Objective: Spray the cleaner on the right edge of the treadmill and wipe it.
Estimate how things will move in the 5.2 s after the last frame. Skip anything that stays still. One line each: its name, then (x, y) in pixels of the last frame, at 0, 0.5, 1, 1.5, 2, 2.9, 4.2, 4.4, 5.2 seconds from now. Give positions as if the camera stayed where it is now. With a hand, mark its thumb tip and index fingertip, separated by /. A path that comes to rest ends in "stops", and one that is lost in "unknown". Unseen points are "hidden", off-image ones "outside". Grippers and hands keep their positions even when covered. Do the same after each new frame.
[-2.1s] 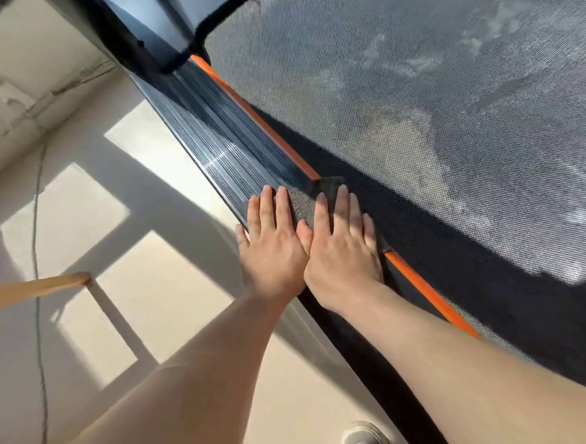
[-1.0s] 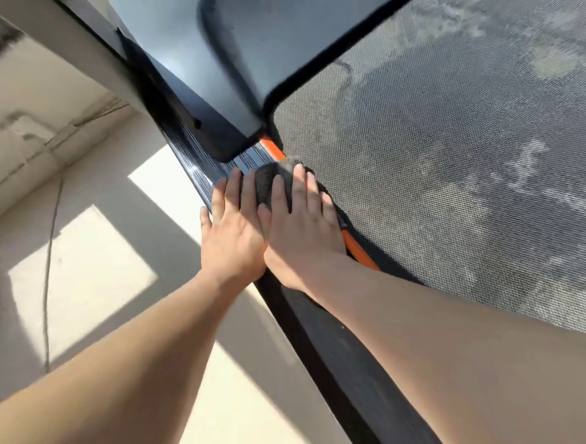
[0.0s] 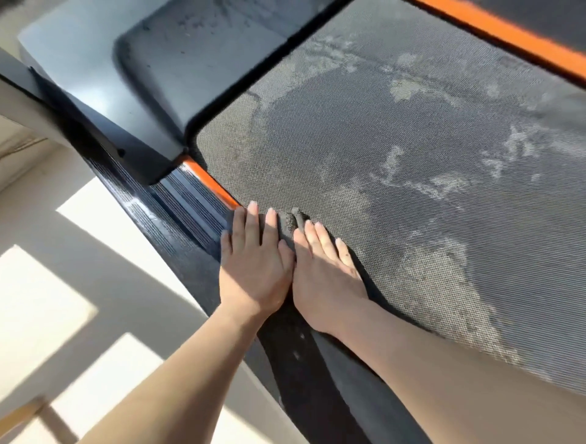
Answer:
dark gray towel: (287, 229) (439, 287) (442, 271) (446, 242) (312, 168) (250, 99) (575, 393) (511, 353) (511, 392)
left hand: (279, 236)/(268, 208) (429, 283)/(430, 230) (416, 273)/(432, 234) (432, 238)/(425, 220) (287, 178)/(303, 147) (232, 107)/(231, 109) (567, 432)/(524, 401) (474, 352)/(469, 323) (501, 390)/(487, 349)
right hand: (304, 261)/(301, 219) (449, 314)/(443, 284) (459, 280)/(464, 288) (427, 273)/(446, 232) (296, 200)/(298, 164) (248, 138)/(245, 92) outside (470, 388)/(510, 334) (532, 421)/(504, 372)

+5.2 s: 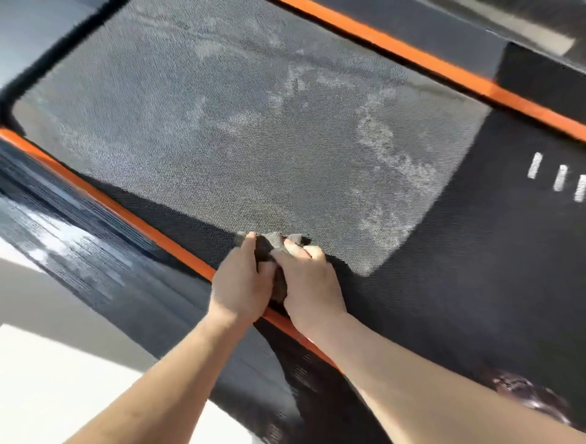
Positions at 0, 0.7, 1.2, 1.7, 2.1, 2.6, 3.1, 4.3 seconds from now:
dark gray towel: (273, 258) (290, 364) outside outside outside outside outside outside
left hand: (263, 257)/(260, 234) (305, 386)/(286, 345) outside outside outside outside outside outside
right hand: (284, 272)/(269, 246) (316, 387)/(307, 356) outside/(427, 439) outside outside outside outside outside

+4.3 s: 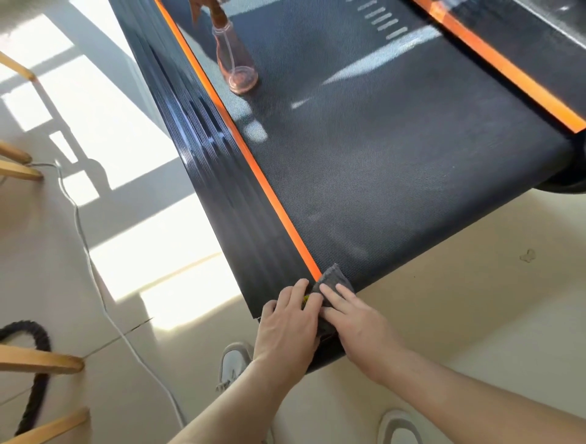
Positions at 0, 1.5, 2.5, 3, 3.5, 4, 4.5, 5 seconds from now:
dark gray towel: (324, 295) (241, 188) (246, 127) (228, 162) (235, 194) (238, 178) (240, 179) (223, 174)
left hand: (320, 324)/(322, 291) (191, 131)/(188, 156) (187, 44)/(189, 51) (199, 164)/(199, 167) (165, 174)/(175, 173) (168, 179)/(177, 174) (199, 194)/(201, 188) (165, 173)/(169, 161)
right hand: (336, 320)/(309, 299) (325, 187)/(313, 176) (285, 77)/(285, 78) (279, 159)/(279, 162) (291, 183)/(284, 181) (274, 139)/(263, 123) (257, 159)/(245, 149) (265, 150)/(267, 148)

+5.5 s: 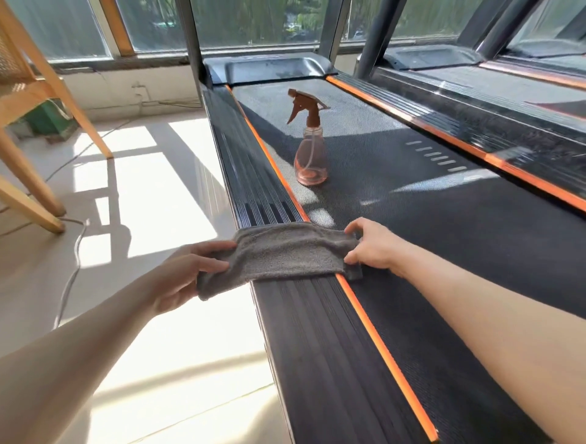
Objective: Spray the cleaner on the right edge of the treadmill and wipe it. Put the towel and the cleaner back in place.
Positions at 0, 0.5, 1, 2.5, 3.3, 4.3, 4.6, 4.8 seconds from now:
dark gray towel: (286, 254) (301, 235) (303, 231) (292, 226) (228, 183) (12, 97) (18, 110) (32, 125)
left hand: (228, 273)/(240, 251) (265, 210)/(277, 195) (304, 206)/(302, 200) (294, 224)/(279, 230) (226, 193)/(227, 176) (11, 104)/(48, 97) (22, 109)/(28, 107) (13, 131)/(31, 134)
right hand: (345, 259)/(345, 233) (319, 211)/(323, 169) (322, 201)/(320, 185) (323, 177)/(312, 172) (231, 158)/(206, 131) (46, 81)/(5, 54) (22, 96)/outside (39, 113)/(12, 102)

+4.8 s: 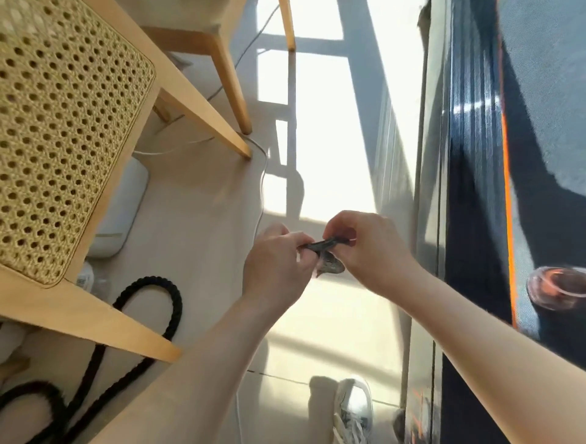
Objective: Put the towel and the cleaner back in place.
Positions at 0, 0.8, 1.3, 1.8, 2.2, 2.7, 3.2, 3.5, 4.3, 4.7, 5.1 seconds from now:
dark gray towel: (327, 256) (235, 167) (239, 148) (224, 167) (212, 174) (206, 183) (197, 191) (188, 188) (159, 170) (127, 156) (76, 146)
left hand: (306, 246)/(315, 243) (260, 205)/(255, 215) (228, 193)/(235, 186) (228, 189)/(226, 190) (208, 184)/(207, 184) (200, 195)/(200, 195) (194, 209)/(193, 203) (185, 204)/(183, 202) (130, 184)/(136, 168) (88, 169)/(86, 145) (40, 156)/(19, 134)
right hand: (336, 245)/(323, 243) (251, 183)/(248, 177) (248, 170)/(244, 168) (215, 173)/(214, 169) (194, 176)/(193, 171) (181, 174)/(180, 170) (182, 178)/(184, 175) (186, 185)/(188, 182) (156, 171)/(148, 166) (136, 163)/(129, 144) (133, 174)/(121, 159)

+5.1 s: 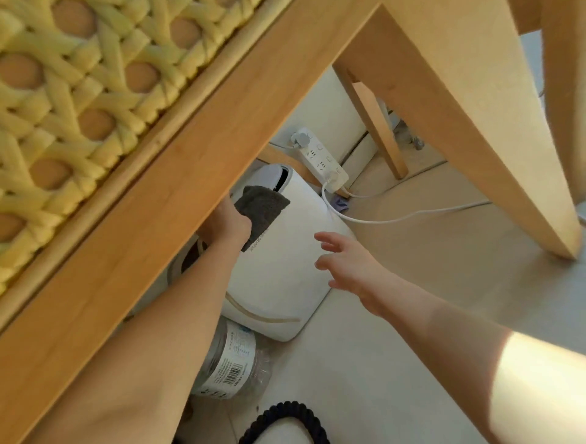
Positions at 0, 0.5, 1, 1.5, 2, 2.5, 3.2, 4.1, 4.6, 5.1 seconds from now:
clear pink spray bottle with orange trigger: hidden hidden hidden hidden hidden hidden hidden (380, 330) (332, 308) (325, 304)
left hand: (234, 217)/(228, 191) (331, 236)/(333, 237) outside unknown
right hand: (318, 261)/(312, 232) (342, 261)/(333, 232) outside unknown

